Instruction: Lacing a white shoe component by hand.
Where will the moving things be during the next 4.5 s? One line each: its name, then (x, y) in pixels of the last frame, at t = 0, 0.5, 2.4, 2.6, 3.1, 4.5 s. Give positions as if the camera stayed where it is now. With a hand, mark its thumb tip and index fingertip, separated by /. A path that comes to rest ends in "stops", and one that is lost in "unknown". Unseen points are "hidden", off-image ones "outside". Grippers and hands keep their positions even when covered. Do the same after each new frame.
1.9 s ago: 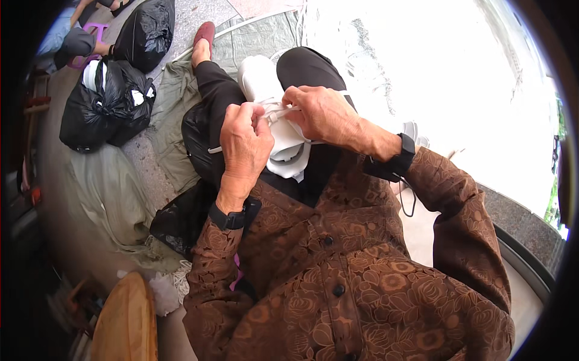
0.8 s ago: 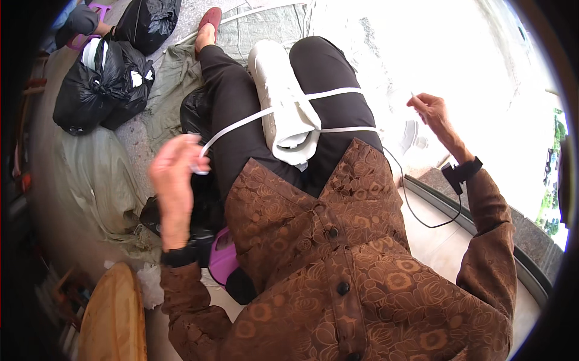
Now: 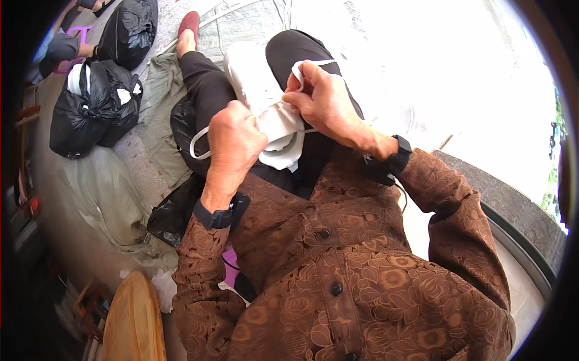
flat white shoelace: (274, 102) (268, 105) (260, 115) (263, 109) (262, 111) (266, 115)
left hand: (249, 116)/(246, 119) (255, 125)/(241, 110) (151, 178)/(169, 200) (153, 173)/(146, 172) (102, 188)/(112, 198) (251, 122)/(245, 120)
right hand: (288, 96)/(296, 90) (281, 105)/(298, 80) outside/(427, 9) (323, 90)/(328, 82) (304, 111)/(306, 97) (290, 107)/(294, 107)

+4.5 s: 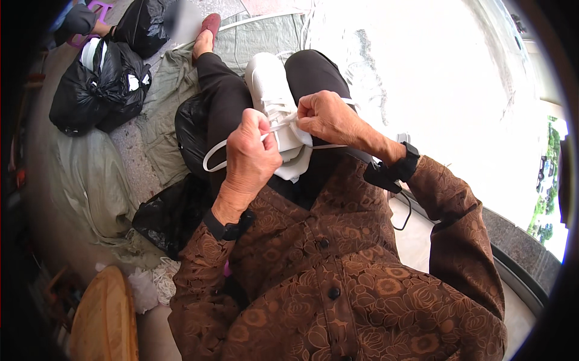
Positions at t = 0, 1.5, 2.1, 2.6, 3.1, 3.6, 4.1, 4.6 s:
flat white shoelace: (281, 124) (278, 116) (285, 123) (283, 127) (284, 128) (279, 131) (279, 136) (281, 130)
left hand: (267, 128)/(262, 125) (270, 125)/(251, 112) (297, 169)/(284, 189) (157, 177)/(183, 208) (263, 158)/(253, 153) (271, 180)/(263, 186) (275, 188)/(263, 193) (300, 148)/(297, 165)
right hand: (304, 120)/(308, 121) (278, 140)/(277, 125) (411, 73)/(416, 81) (305, 119)/(308, 113) (319, 134)/(323, 125) (295, 124)/(292, 113) (295, 128)/(297, 120) (286, 93)/(283, 86)

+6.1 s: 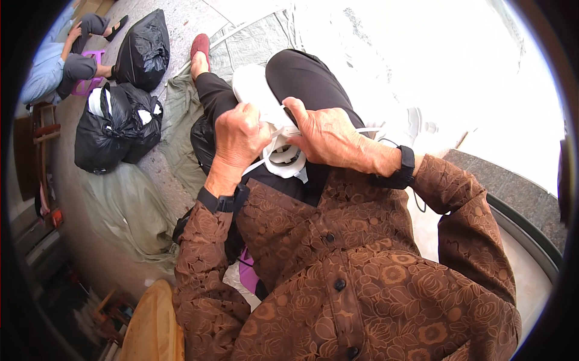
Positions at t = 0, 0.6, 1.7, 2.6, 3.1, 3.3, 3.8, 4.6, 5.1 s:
white shoe upper: (274, 122) (269, 123) (269, 126) (267, 125) (267, 126) (271, 126) (267, 118) (251, 120) (266, 127)
flat white shoelace: (276, 134) (280, 132) (272, 132) (270, 136) (276, 133) (277, 135) (267, 127) (255, 134) (211, 210)
left hand: (259, 121)/(254, 117) (257, 154)/(258, 141) (218, 169)/(222, 166) (258, 140)/(246, 138) (268, 135)/(255, 121) (273, 147)/(263, 132) (261, 148)/(261, 138) (253, 140)/(250, 139) (267, 169)/(250, 161)
right hand: (295, 139)/(294, 111) (339, 77)/(340, 72) (296, 124)/(288, 120) (293, 130)/(291, 122) (291, 138)/(289, 122) (297, 140)/(291, 125) (294, 132)/(286, 125) (261, 157)/(267, 142) (250, 162)/(259, 180)

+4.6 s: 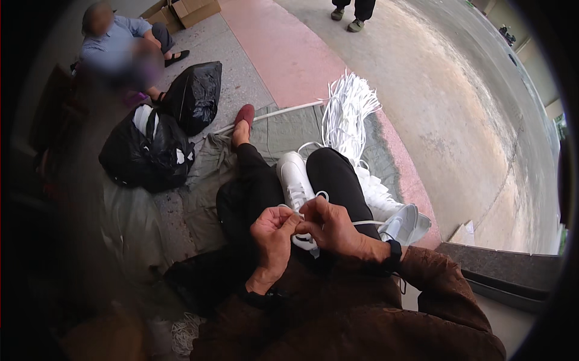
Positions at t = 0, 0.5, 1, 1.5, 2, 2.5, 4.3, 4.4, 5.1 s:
white shoe upper: (298, 199) (303, 206) (295, 175) (306, 206) (304, 208) (305, 196) (305, 203) stops
flat white shoelace: (299, 209) (298, 243) (273, 248) (309, 230) (306, 228) (305, 226) (298, 208) stops
white shoe upper: (404, 224) (404, 224) (404, 224) (404, 224) (404, 224) (404, 224) (404, 224) (403, 228) (417, 239)
left hand: (295, 214)/(293, 212) (294, 240)/(283, 229) (317, 245)/(316, 232) (302, 233)/(309, 231) (300, 227)/(295, 218) (298, 218)/(295, 212) (255, 174)/(239, 155) (241, 153)/(222, 137) (252, 185)/(231, 143)
right hand: (298, 228)/(306, 218) (338, 219)/(329, 233) (267, 227)/(268, 234) (319, 253)/(322, 248) (311, 242)/(315, 237) (315, 260)/(316, 250) (399, 250)/(403, 239) (399, 243)/(404, 234) (420, 223)/(423, 225)

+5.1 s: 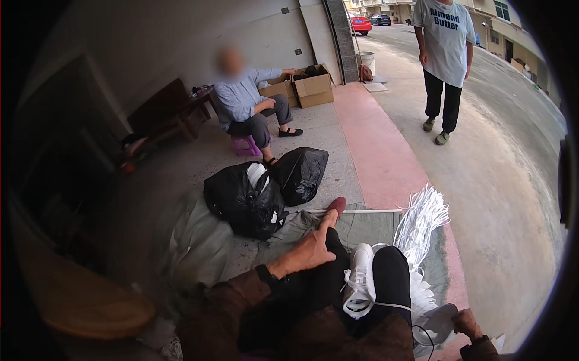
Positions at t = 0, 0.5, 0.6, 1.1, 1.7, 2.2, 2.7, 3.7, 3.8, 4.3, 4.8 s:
white shoe upper: (437, 323) (426, 297) (398, 302) (350, 284) (354, 286) (364, 288) (359, 276) stops
left hand: (329, 253)/(325, 219) (353, 278)/(351, 271) (384, 315)/(383, 296) (341, 291)/(344, 284) (338, 302)/(339, 296) (351, 325)/(341, 293) (342, 301)/(344, 285) (350, 329)/(351, 325) (348, 338)/(350, 332) (357, 330)/(356, 330) (359, 333)/(358, 330)
right hand: (450, 325)/(452, 327) (455, 289)/(455, 266) (430, 288)/(432, 259) (380, 315)/(391, 284) (371, 328)/(379, 321) (376, 314)/(388, 295) (366, 299)/(376, 296) (418, 265)/(417, 266) (415, 265)/(414, 265) (402, 265)/(398, 262) (427, 256)/(430, 254)

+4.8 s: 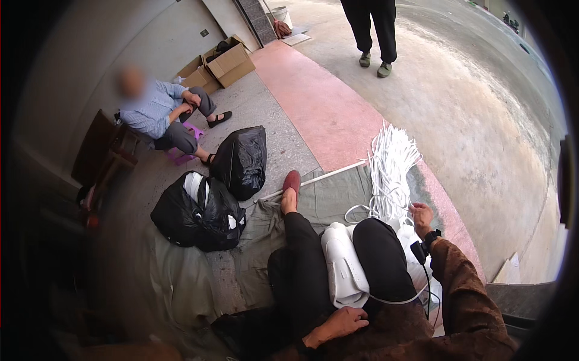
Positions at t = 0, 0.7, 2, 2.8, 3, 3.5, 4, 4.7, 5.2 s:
flat white shoelace: (404, 215) (351, 284) (334, 252) (320, 249) (318, 257) (318, 251) (319, 253) (312, 251) (306, 248)
left hand: (366, 321)/(365, 316) (260, 313)/(270, 325) (318, 274)/(318, 271) (326, 260)/(319, 254) (341, 276)/(321, 266) (337, 270)/(330, 260) (343, 273)/(340, 266) (338, 278)/(332, 268) (330, 280)/(322, 267)
right hand: (410, 206)/(412, 203) (416, 245)/(414, 245) (354, 258)/(358, 264) (351, 250)/(353, 244) (350, 254)/(352, 248) (353, 248)/(356, 242) (355, 252)/(354, 245) (350, 261)/(336, 254) (343, 251)/(339, 242)

